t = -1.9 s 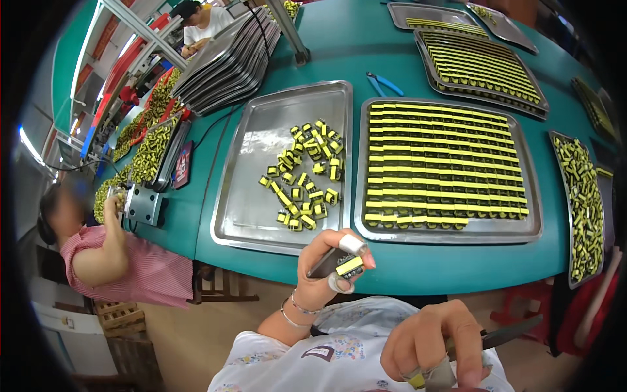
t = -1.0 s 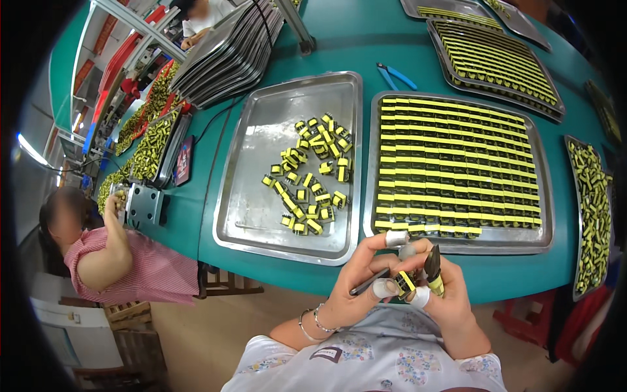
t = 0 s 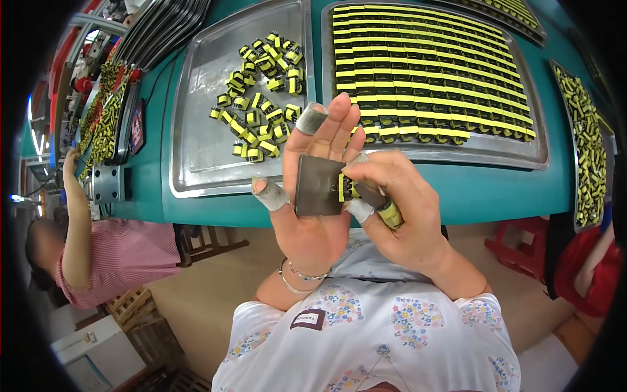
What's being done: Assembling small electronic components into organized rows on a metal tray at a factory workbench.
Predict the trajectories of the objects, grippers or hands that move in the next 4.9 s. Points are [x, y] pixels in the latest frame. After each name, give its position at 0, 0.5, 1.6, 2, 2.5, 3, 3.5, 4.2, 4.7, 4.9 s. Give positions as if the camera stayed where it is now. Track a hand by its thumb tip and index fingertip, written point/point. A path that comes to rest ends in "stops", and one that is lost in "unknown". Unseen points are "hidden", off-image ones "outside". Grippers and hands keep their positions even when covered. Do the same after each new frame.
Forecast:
pliers with yellow-taped handles: [380, 204] [377, 201] [390, 191] [384, 197] [385, 193] [389, 194] [396, 205] [409, 202] [408, 213] [397, 219]
dark square metal plate: [319, 186] [322, 184] [297, 200] [297, 213] [302, 218] [312, 221] [321, 236] [327, 232] [333, 202] [338, 205]
small yellow and black transformer: [347, 187] [345, 189] [325, 184] [328, 191] [337, 190] [344, 191] [351, 206] [371, 212] [370, 206] [364, 205]
left hand: [234, 191]/[314, 105] [257, 190]/[326, 114] [328, 195]/[320, 159] [343, 203]/[322, 166] [349, 201]/[327, 172] [359, 203]/[335, 174] [360, 217]/[346, 187] [354, 202]/[354, 162] [258, 192]/[324, 129] [256, 202]/[332, 122]
right hand: [359, 202]/[353, 173] [372, 206]/[347, 175] [389, 201]/[383, 175] [398, 207]/[383, 178] [399, 205]/[394, 184] [399, 204]/[400, 185] [404, 209]/[410, 196] [387, 222]/[367, 197] [386, 223]/[375, 189] [377, 222]/[369, 190]

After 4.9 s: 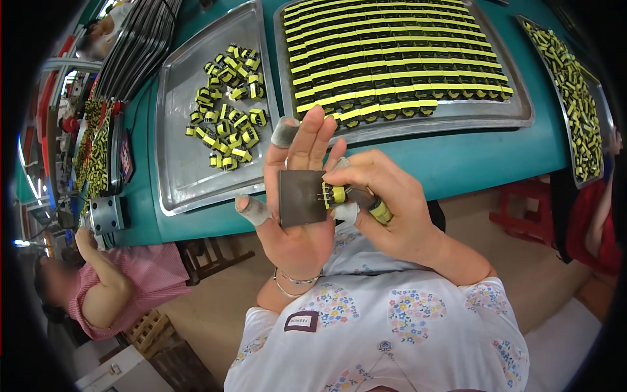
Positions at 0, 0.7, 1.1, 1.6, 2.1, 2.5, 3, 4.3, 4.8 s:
pliers with yellow-taped handles: [370, 203] [358, 207] [362, 199] [357, 197] [329, 183] [327, 182] [343, 171] [323, 182] [329, 177]
dark square metal plate: [302, 197] [304, 199] [306, 197] [316, 190] [297, 186] hidden hidden hidden hidden
left hand: [218, 206]/[287, 118] [235, 233]/[293, 119] [248, 220]/[293, 116] [260, 205]/[296, 121] [318, 184]/[303, 123] [312, 179]/[310, 123] [305, 161]/[313, 104] [273, 168]/[285, 115] [295, 165]/[285, 112]
right hand: [352, 210]/[332, 177] [356, 210]/[323, 185] [354, 209]/[327, 185] [345, 208]/[331, 182] [327, 206]/[323, 177] [330, 204]/[323, 175] [344, 196]/[338, 166] [328, 201]/[313, 169] [331, 201]/[321, 167]

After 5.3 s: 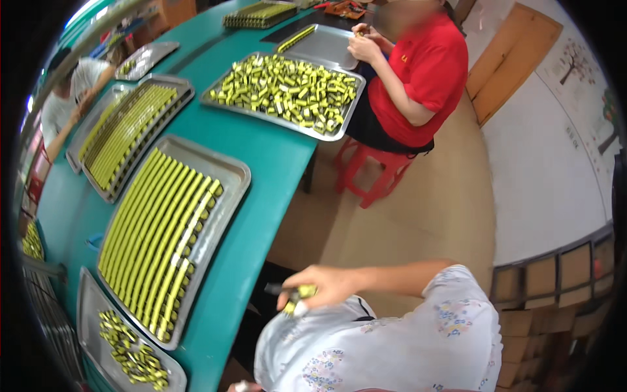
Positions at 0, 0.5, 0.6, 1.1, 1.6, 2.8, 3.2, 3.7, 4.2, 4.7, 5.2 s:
pliers with yellow-taped handles: [292, 291] [317, 300] [304, 308] [293, 299] [165, 270] [153, 238] [161, 220] [146, 233] [144, 225] [191, 287] [199, 312]
small yellow and black transformer: [291, 307] [321, 317] [307, 325] [296, 322] [152, 258] [147, 224] [161, 215] [153, 232] [149, 244] [187, 311] [189, 324]
left hand: outside/[232, 385] [280, 391]/[279, 381] [278, 387]/[277, 376] outside/[244, 388] [172, 349]/[159, 330] [196, 388]/[175, 367] [195, 367]/[175, 343] [177, 376]/[157, 351] [158, 357]/[141, 322] [129, 338]/[135, 292] [133, 353]/[133, 297]
right hand: [297, 311]/[282, 306] [326, 321]/[316, 317] [312, 328]/[303, 326] [302, 320]/[281, 317] [142, 259]/[144, 253] [147, 235]/[136, 226] [161, 210]/[150, 200] [145, 235]/[137, 234] [141, 243]/[136, 239] [189, 316]/[171, 301] [199, 320]/[173, 317]

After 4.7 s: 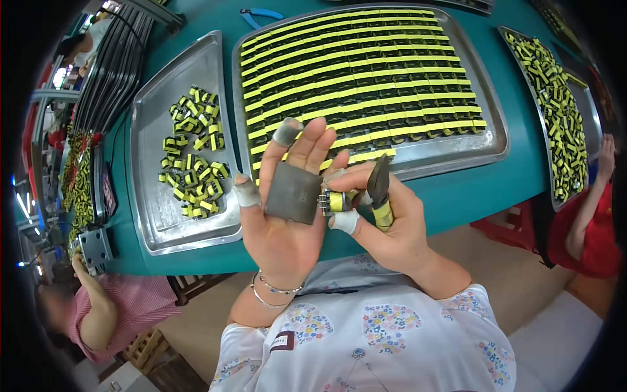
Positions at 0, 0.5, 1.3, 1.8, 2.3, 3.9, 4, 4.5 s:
pliers with yellow-taped handles: [380, 196] [357, 225] [346, 224] [338, 232] [331, 268] [431, 200] [412, 217] [339, 242]
dark square metal plate: [293, 193] [285, 216] [287, 230] [291, 235] hidden [167, 236] [164, 237] [186, 242]
small yellow and black transformer: [334, 202] [317, 214] [310, 221] [307, 227] [316, 255] [404, 154] stops
left hand: [224, 177]/[288, 123] [228, 230]/[282, 129] [226, 249]/[279, 144] [252, 235]/[300, 154] [293, 227]/[326, 185] [172, 219]/[167, 204] [174, 216]/[168, 202] [188, 234]/[182, 214]
right hand: [337, 216]/[337, 183] [339, 224]/[319, 202] [329, 233]/[315, 210] [325, 238]/[311, 218] [334, 246]/[306, 247] [395, 201]/[397, 185] [376, 221]/[378, 203] [319, 270]/[313, 234]

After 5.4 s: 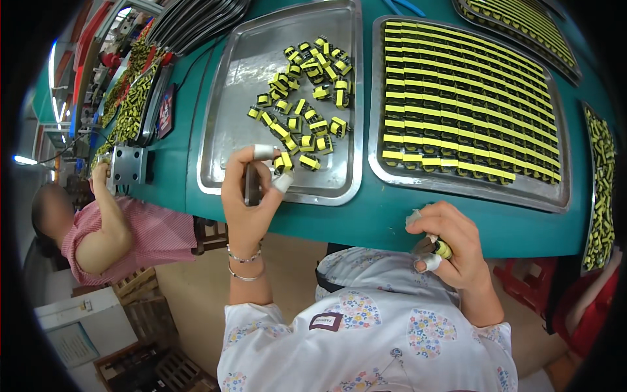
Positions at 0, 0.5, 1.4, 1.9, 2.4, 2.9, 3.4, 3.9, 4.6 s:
pliers with yellow-taped handles: [434, 246] [417, 261] [436, 247] [461, 240] [419, 358] [418, 347] [549, 279] [424, 234] hidden
dark square metal plate: [252, 186] [378, 232] [389, 228] [383, 212] [392, 214] [388, 213] [384, 219] [372, 220] hidden
small yellow and black transformer: [283, 163] [402, 231] [412, 233] [412, 214] [417, 219] [415, 221] [408, 224] [381, 197] [371, 209]
left hand: [283, 177]/[274, 155] [410, 246]/[399, 213] [413, 239]/[409, 209] [408, 219]/[412, 193] [416, 222]/[417, 197] [419, 231]/[419, 201] [406, 234]/[409, 199] [372, 199]/[383, 168] [354, 213]/[367, 196]
right hand: [407, 271]/[415, 229] [405, 261]/[415, 232] [428, 252]/[429, 228] [452, 247]/[459, 222] [444, 366]/[443, 320] [482, 354]/[476, 296] [513, 347]/[502, 257] [421, 249]/[430, 232] unknown

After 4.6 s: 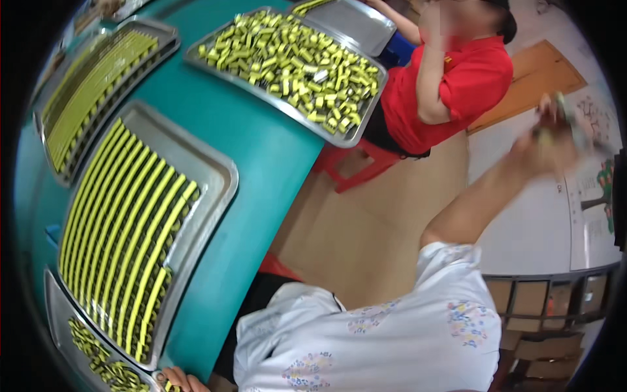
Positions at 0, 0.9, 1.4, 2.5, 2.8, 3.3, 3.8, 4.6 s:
pliers with yellow-taped handles: [568, 132] [204, 349] [198, 334] [205, 333] [203, 328] [202, 332] [181, 336] [194, 339]
dark square metal plate: hidden [163, 383] [167, 381] [179, 381] [178, 381] [180, 382] [174, 385] [162, 390]
small yellow and black transformer: [171, 386] [165, 369] [166, 362] [173, 360] [173, 359] [173, 360] [172, 361] [188, 362]
left hand: outside/[165, 380] [164, 381]/[154, 352] [170, 373]/[155, 349] [187, 364]/[163, 358] [185, 364]/[162, 356] [185, 364]/[163, 358] [163, 371]/[155, 348] outside/[130, 357]
right hand: [512, 88]/[508, 79] [211, 365]/[192, 350] [206, 344]/[186, 332] [218, 335]/[203, 332] [214, 334]/[199, 325] [214, 334]/[200, 330] [187, 357]/[170, 343] [203, 370]/[178, 353]

